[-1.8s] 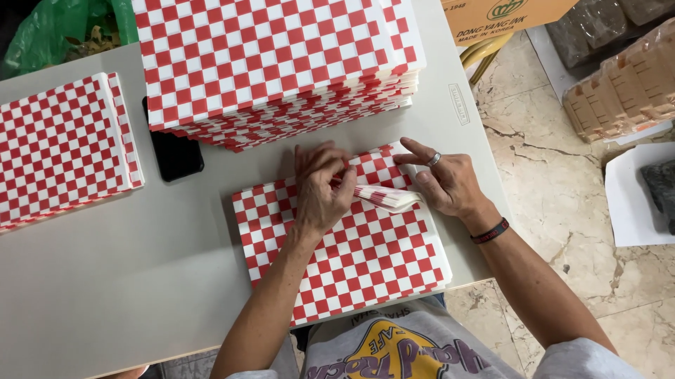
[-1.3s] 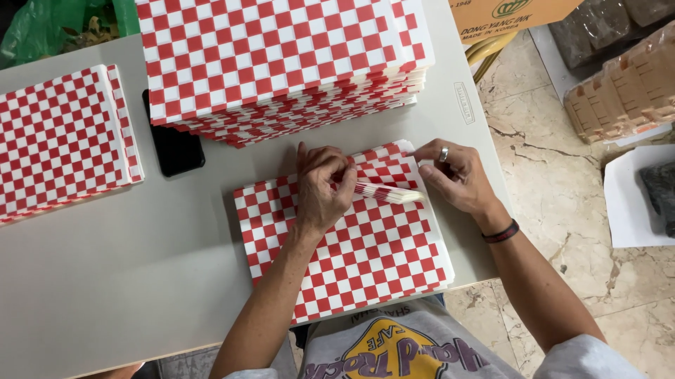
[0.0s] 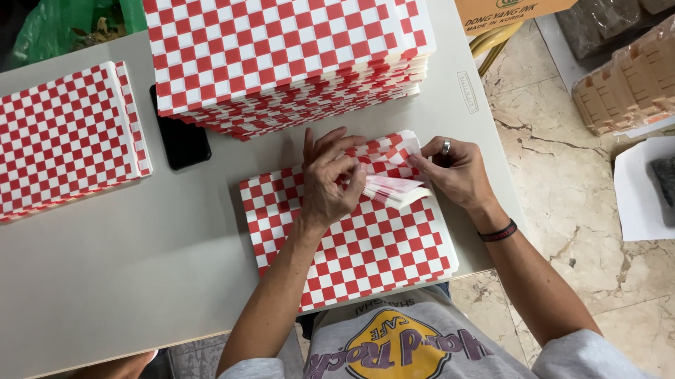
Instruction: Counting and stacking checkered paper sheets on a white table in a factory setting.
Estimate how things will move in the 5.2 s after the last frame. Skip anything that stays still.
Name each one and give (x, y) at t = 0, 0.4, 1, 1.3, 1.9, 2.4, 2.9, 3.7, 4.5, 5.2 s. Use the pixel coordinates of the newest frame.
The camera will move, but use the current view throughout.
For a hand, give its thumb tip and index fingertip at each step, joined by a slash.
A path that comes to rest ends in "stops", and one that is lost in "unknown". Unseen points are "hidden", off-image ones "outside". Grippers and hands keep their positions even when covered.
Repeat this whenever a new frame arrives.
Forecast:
bundle of red-and-white checkered sheets: (349, 226) (348, 225) (348, 223) (347, 221) (345, 238) (344, 232) (347, 222) (345, 274) (354, 249) (370, 194)
left hand: (365, 166)/(358, 181) (357, 156)/(362, 154) (363, 156)/(352, 174) (356, 149)/(353, 170) (360, 156)/(357, 172) (349, 155)/(360, 161) (299, 192)/(266, 150) (220, 275)/(229, 252) (246, 277)/(229, 262) (233, 241)/(226, 217)
right hand: (406, 158)/(411, 164) (416, 167)/(409, 172) (434, 159)/(413, 127) (434, 155)/(412, 126) (432, 170)/(400, 149) (428, 191)/(444, 115) (424, 174)/(420, 172) (487, 209)/(484, 198) (477, 209)/(475, 203) (484, 193)/(482, 173)

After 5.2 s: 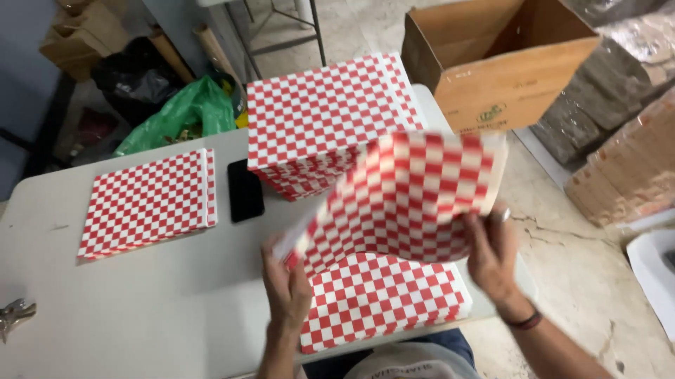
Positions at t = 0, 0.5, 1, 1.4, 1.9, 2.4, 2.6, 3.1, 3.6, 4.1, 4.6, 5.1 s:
bundle of red-and-white checkered sheets: (392, 200) (336, 82) (337, 103) (339, 105) (335, 105) (337, 103) (337, 104) (338, 105) (344, 126) stops
stack of red-and-white checkered sheets: (380, 286) (380, 286) (380, 286) (380, 286) (380, 286) (380, 286) (380, 286) (380, 286) (380, 286) (368, 272) (374, 268) (368, 274)
left hand: (293, 243)/(289, 228) (270, 86)/(264, 88) (276, 115)/(278, 116) (273, 161)/(263, 131) (276, 170)/(269, 149) (278, 172)/(273, 154) (280, 173)/(272, 154) (274, 169)/(271, 153) (269, 175)/(253, 144) (319, 303)/(286, 286) (351, 250)/(330, 224) (393, 221)/(381, 213)
right hand: (470, 209)/(469, 200) (399, 55)/(402, 53) (398, 88)/(400, 83) (396, 85)/(404, 91) (405, 84)/(407, 93) (404, 89)/(409, 91) (400, 89)/(407, 90) (399, 90)/(407, 85) unknown

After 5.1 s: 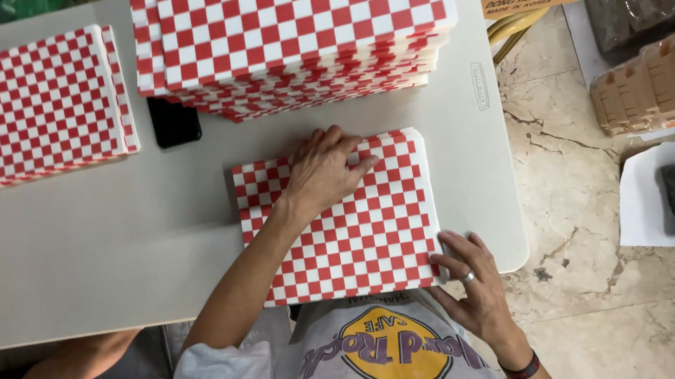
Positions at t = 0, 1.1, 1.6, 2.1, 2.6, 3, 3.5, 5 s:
stack of red-and-white checkered sheets: (337, 219) (329, 235) (328, 228) (367, 206) (349, 202) (337, 224) (343, 223) (343, 225)
left hand: (374, 162)/(361, 144) (347, 176)/(332, 147) (382, 164)/(372, 147) (371, 146)/(392, 131) (383, 146)/(380, 140) (374, 173)/(368, 160) (365, 172)/(369, 165) (365, 158)/(356, 183)
right hand: (425, 288)/(437, 256) (428, 176)/(432, 140) (427, 186)/(411, 140) (421, 146)/(410, 143) (375, 110)/(361, 127) (451, 161)/(436, 124) (456, 161)/(440, 122) (435, 178)/(414, 140)

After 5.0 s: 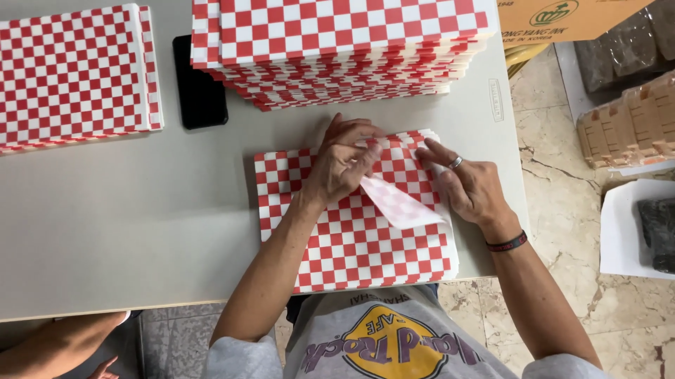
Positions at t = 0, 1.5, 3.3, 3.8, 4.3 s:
stack of red-and-white checkered sheets: (356, 214) (355, 213) hidden hidden (368, 186)
right hand: (447, 175)/(428, 140) (460, 168)/(440, 134) unknown

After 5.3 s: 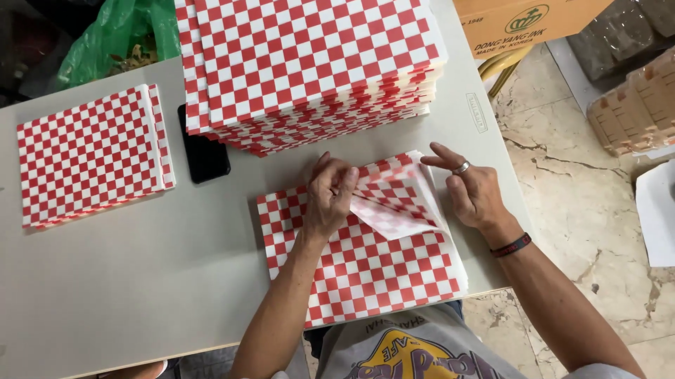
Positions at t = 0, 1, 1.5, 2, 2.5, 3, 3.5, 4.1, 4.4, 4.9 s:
stack of red-and-white checkered sheets: (362, 242) (358, 242) (357, 242) (358, 242) (359, 243) (365, 223) (360, 239) (357, 243) (365, 236) (363, 241)
left hand: (353, 170)/(355, 185) (352, 170)/(353, 186) (353, 169)/(353, 185) (355, 170)/(353, 188) (355, 172)/(355, 192) (366, 186)/(379, 163) (372, 180)/(382, 155) (296, 226)/(261, 197) (286, 253)/(254, 223) (377, 181)/(378, 161)
right hand: (452, 181)/(433, 146) (449, 180)/(429, 146) (447, 180)/(427, 147) (447, 180)/(427, 147) (452, 186)/(429, 146) (425, 171)/(428, 168) (423, 177)/(418, 172) (421, 179)/(425, 177) (427, 170)/(440, 175) (419, 182)/(418, 180)

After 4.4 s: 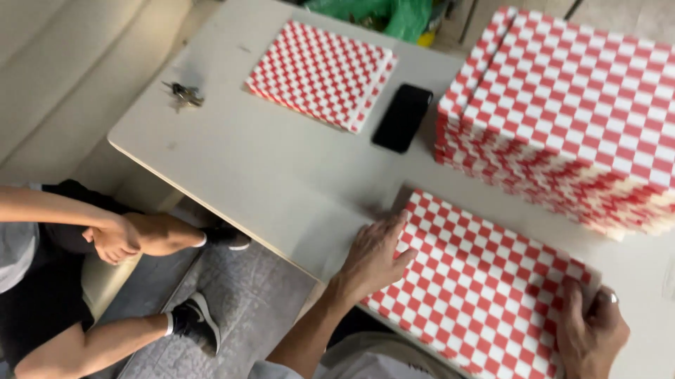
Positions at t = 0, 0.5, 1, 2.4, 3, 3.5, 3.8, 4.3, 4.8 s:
left hand: (408, 247)/(403, 205) (521, 256)/(536, 241) (514, 257)/(528, 252) (533, 255)/(500, 257) (536, 249)/(520, 250) (533, 258)/(506, 257) (535, 258)/(527, 259) (543, 248)/(514, 258) (536, 256)/(524, 255)
right hand: (574, 285)/(582, 300) (568, 289)/(567, 287) (557, 311)/(561, 292) (605, 300)/(588, 265) (649, 329)/(637, 278) (595, 296)/(578, 260) (592, 307)/(565, 276) (612, 298)/(601, 268) (619, 317)/(598, 274)

